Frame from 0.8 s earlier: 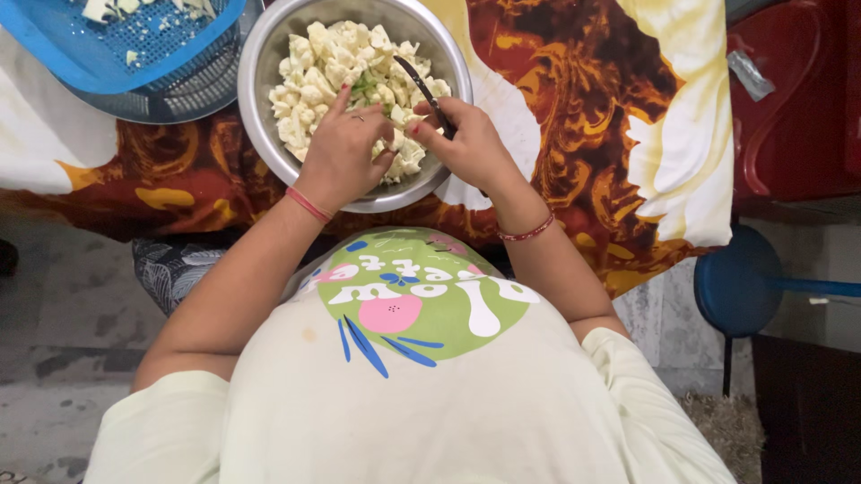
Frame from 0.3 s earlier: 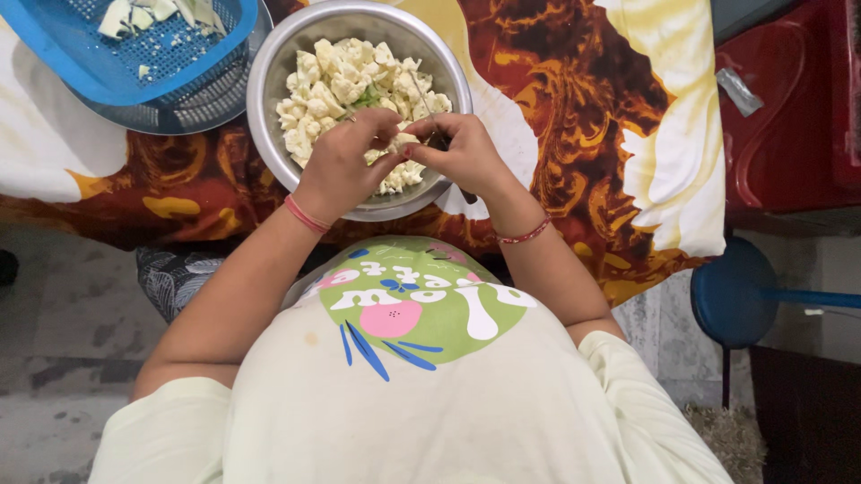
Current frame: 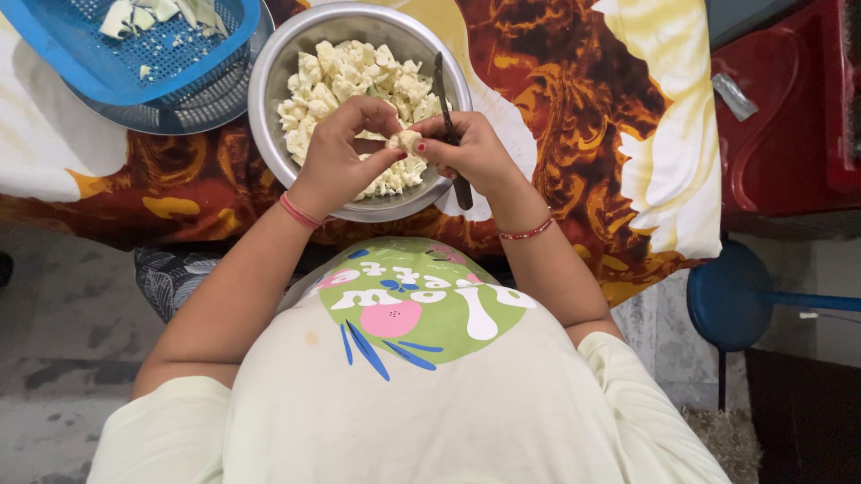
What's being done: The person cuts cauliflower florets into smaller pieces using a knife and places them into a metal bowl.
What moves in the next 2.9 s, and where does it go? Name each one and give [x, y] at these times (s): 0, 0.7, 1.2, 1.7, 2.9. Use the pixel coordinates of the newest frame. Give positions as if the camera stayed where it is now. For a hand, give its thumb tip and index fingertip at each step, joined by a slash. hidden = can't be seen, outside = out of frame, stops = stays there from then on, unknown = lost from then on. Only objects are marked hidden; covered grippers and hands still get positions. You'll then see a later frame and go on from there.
dark-handled knife: [451, 132] [450, 125] [461, 114] hidden [413, 171]
small cauliflower floret: [408, 142] [399, 138] [369, 114] hidden hidden
left hand: [400, 152]/[392, 118] [400, 154]/[406, 126] [372, 125]/[372, 95] [368, 106]/[351, 68] [283, 86]/[350, 79]
right hand: [419, 145]/[411, 139] [414, 138]/[410, 132] [429, 123]/[422, 119] [407, 100]/[408, 98] [394, 96]/[392, 47]

